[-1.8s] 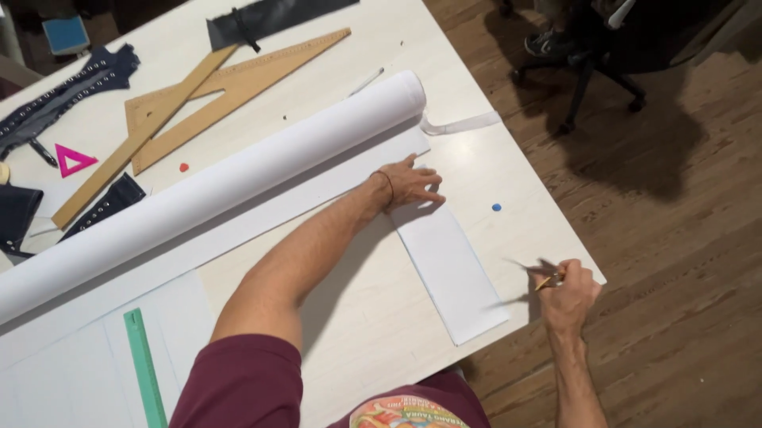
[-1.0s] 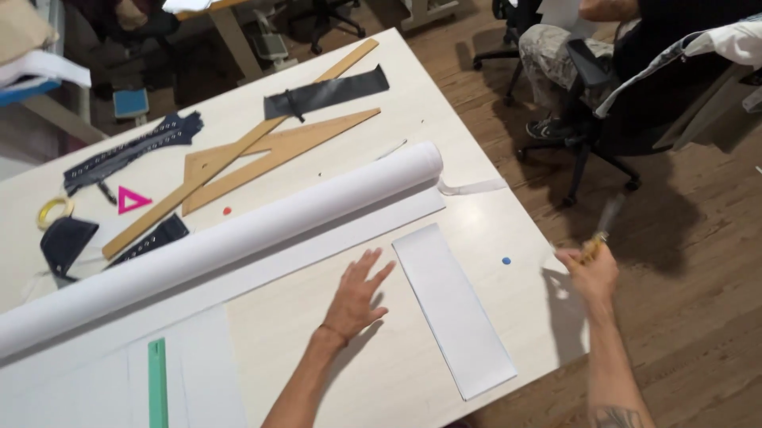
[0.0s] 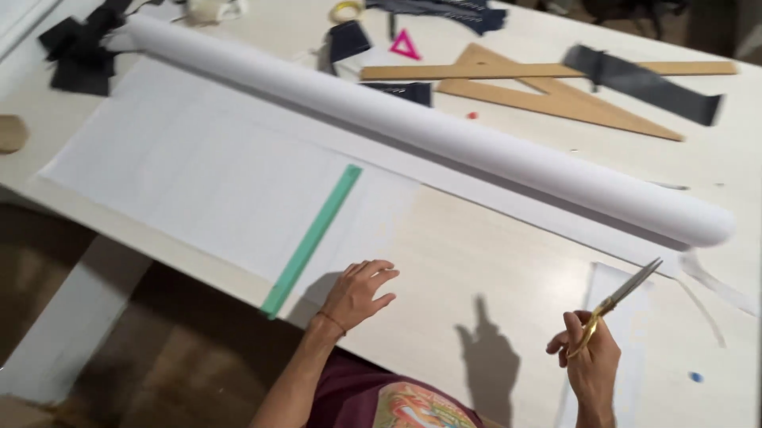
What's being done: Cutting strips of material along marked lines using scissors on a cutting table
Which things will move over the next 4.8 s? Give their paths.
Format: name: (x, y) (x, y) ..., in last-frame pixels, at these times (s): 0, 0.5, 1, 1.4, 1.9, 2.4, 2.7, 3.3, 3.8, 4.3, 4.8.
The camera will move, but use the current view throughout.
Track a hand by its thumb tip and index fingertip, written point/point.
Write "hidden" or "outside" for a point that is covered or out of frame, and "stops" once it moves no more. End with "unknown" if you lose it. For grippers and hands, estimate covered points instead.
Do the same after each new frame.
gold-handled scissors: (605, 307) (388, 304) (309, 345) (299, 340) (293, 330) (293, 332) (293, 330) (294, 319) (295, 312) (297, 303) (305, 299)
left hand: (391, 296)/(397, 274) (302, 252)/(313, 231) (285, 259)/(288, 246) (295, 293)/(289, 288) (294, 286)/(293, 290) (293, 286)/(292, 290) (294, 286)/(291, 291) (292, 285)/(291, 290) (290, 286)/(291, 290) (289, 287)/(290, 292) (289, 300)/(293, 299)
right hand: (569, 313)/(566, 320) (378, 312)/(365, 332) (298, 369)/(290, 376) (280, 355)/(280, 377) (272, 343)/(274, 367) (272, 343)/(275, 366) (271, 343)/(273, 365) (273, 330)/(278, 353) (274, 321)/(278, 346) (281, 308)/(278, 330) (291, 302)/(281, 320)

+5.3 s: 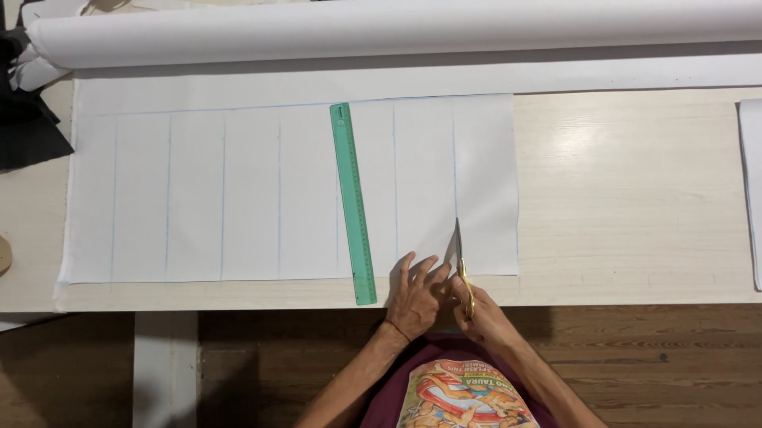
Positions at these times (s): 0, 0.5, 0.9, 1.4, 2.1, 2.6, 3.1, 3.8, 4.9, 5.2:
gold-handled scissors: (461, 264) (461, 243) (462, 226) (461, 201) (461, 163) (459, 136) (460, 125) (587, 231) outside outside
white fabric strip: hidden hidden hidden hidden hidden (491, 178) (491, 178) (527, 205) outside outside
left hand: (436, 294)/(451, 280) (436, 299)/(436, 299) (449, 305)/(437, 300) (466, 301)/(448, 290) (468, 300)/(463, 269) (468, 301)/(462, 269) (468, 299)/(463, 270) (556, 295)/(546, 288) outside outside
right hand: (454, 276)/(443, 299) (455, 252)/(446, 275) (453, 235)/(447, 257) (454, 208)/(446, 231) (452, 169)/(459, 196) (451, 140)/(455, 168) (451, 126)/(455, 157) (564, 265)/(572, 251) outside outside

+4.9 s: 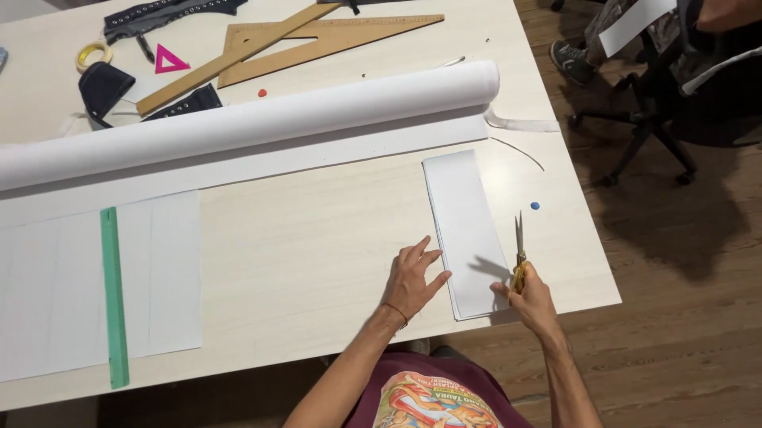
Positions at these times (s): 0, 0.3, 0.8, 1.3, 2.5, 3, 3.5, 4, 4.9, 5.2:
gold-handled scissors: (520, 259) (531, 258) (516, 237) (497, 252) (497, 253) (510, 306) (275, 342) (240, 385) (119, 398) (127, 395)
green plastic ruler: (114, 296) (114, 296) (114, 296) (114, 296) (114, 296) (114, 296) (122, 295) (225, 278) stops
left hand: (450, 273)/(440, 253) (458, 282)/(444, 252) (464, 291)/(449, 248) (445, 300)/(435, 256) (438, 314)/(431, 265) (282, 354)/(287, 315) (124, 358)/(128, 320) (210, 341)/(226, 302) (118, 357)/(112, 364) (112, 358)/(112, 362)
right hand: (489, 286)/(511, 284) (499, 286)/(526, 284) (480, 257)/(506, 249) (472, 271)/(501, 259) (475, 276)/(498, 256) (490, 286)/(486, 295) (251, 353)/(267, 356) (224, 403)/(227, 416) (104, 416)/outside (110, 416)/outside

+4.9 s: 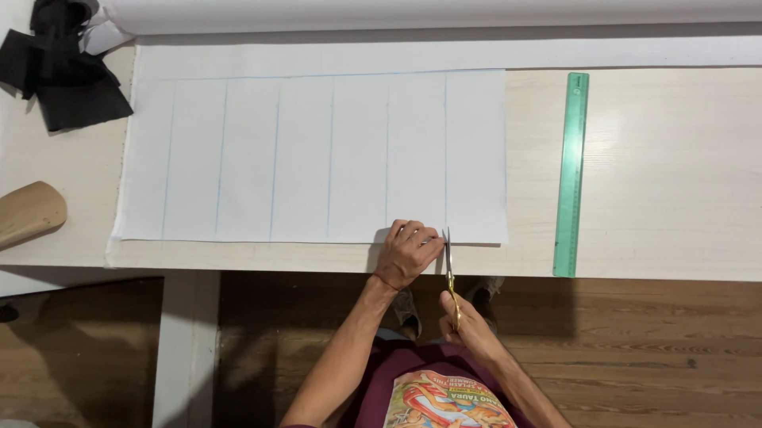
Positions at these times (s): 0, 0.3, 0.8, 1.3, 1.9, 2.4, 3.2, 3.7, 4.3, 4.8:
gold-handled scissors: (450, 278) (450, 278) (451, 277) (451, 267) (450, 248) (449, 229) (449, 222) (449, 203) (453, 175) (451, 144)
left hand: (438, 237)/(436, 243) (439, 236)/(441, 240) (440, 236)/(441, 239) (440, 237)/(441, 241) (442, 242)/(439, 247) (440, 242)/(432, 249) (428, 267)/(436, 258) (427, 269)/(427, 265) (451, 266)/(434, 260) (454, 263)/(443, 250)
right hand: (440, 293)/(453, 317) (441, 294)/(452, 315) (440, 294)/(455, 314) (442, 280)/(450, 304) (444, 255)/(433, 277) (440, 230)/(431, 260) (439, 224)/(433, 254) (441, 204)/(437, 230) (443, 173)/(441, 199) (442, 143)/(442, 171)

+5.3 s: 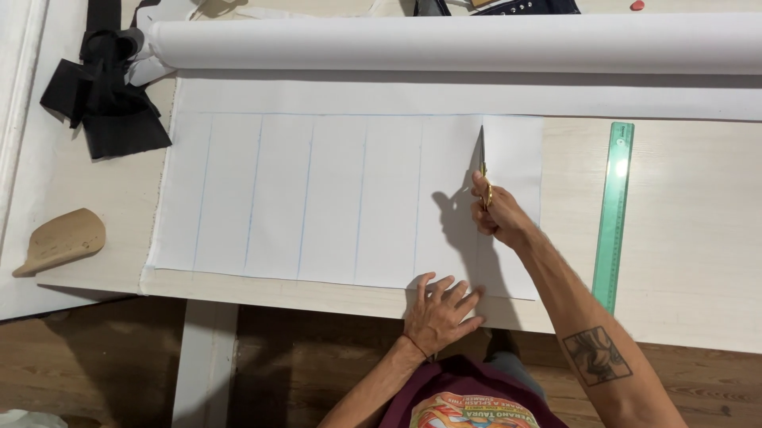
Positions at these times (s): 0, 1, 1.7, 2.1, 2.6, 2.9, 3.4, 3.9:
gold-handled scissors: (485, 170) (517, 207) (694, 316) outside outside outside outside outside
white fabric strip: (513, 200) (507, 235) (583, 292) outside outside outside outside outside
left hand: (483, 319)/(475, 294) (486, 335)/(485, 314) (571, 322)/(564, 322) outside outside outside outside outside
right hand: (475, 171)/(477, 196) (502, 217)/(508, 242) (645, 353)/(668, 345) outside outside outside outside outside

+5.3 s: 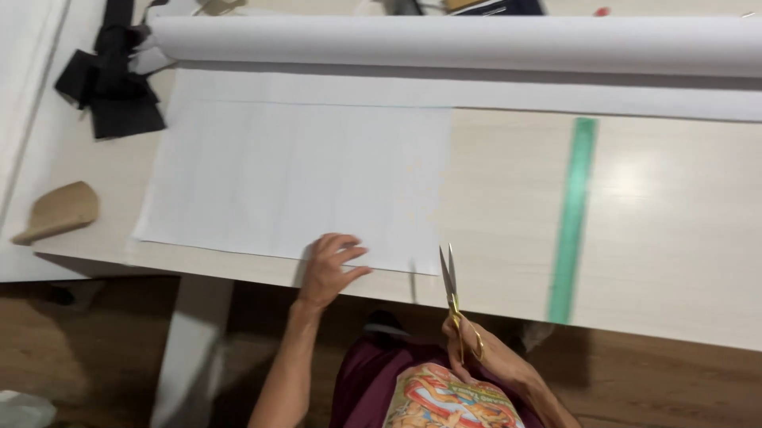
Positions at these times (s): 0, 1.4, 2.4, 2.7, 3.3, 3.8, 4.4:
gold-handled scissors: (454, 304) (377, 322) (505, 123) (468, 99) (452, 105) (438, 101) (429, 105)
white fabric sheet with blue lines: (298, 182) (282, 182) stops
left hand: (370, 272)/(365, 252) (343, 254)/(340, 259) (458, 188)/(436, 160) (443, 177)/(436, 149) (454, 161)/(435, 131) stops
right hand: (457, 316)/(455, 346) (367, 347)/(373, 364) (516, 121)/(541, 151) (483, 94)/(507, 115) (463, 102)/(489, 119) (447, 102)/(478, 114) (441, 107)/(470, 121)

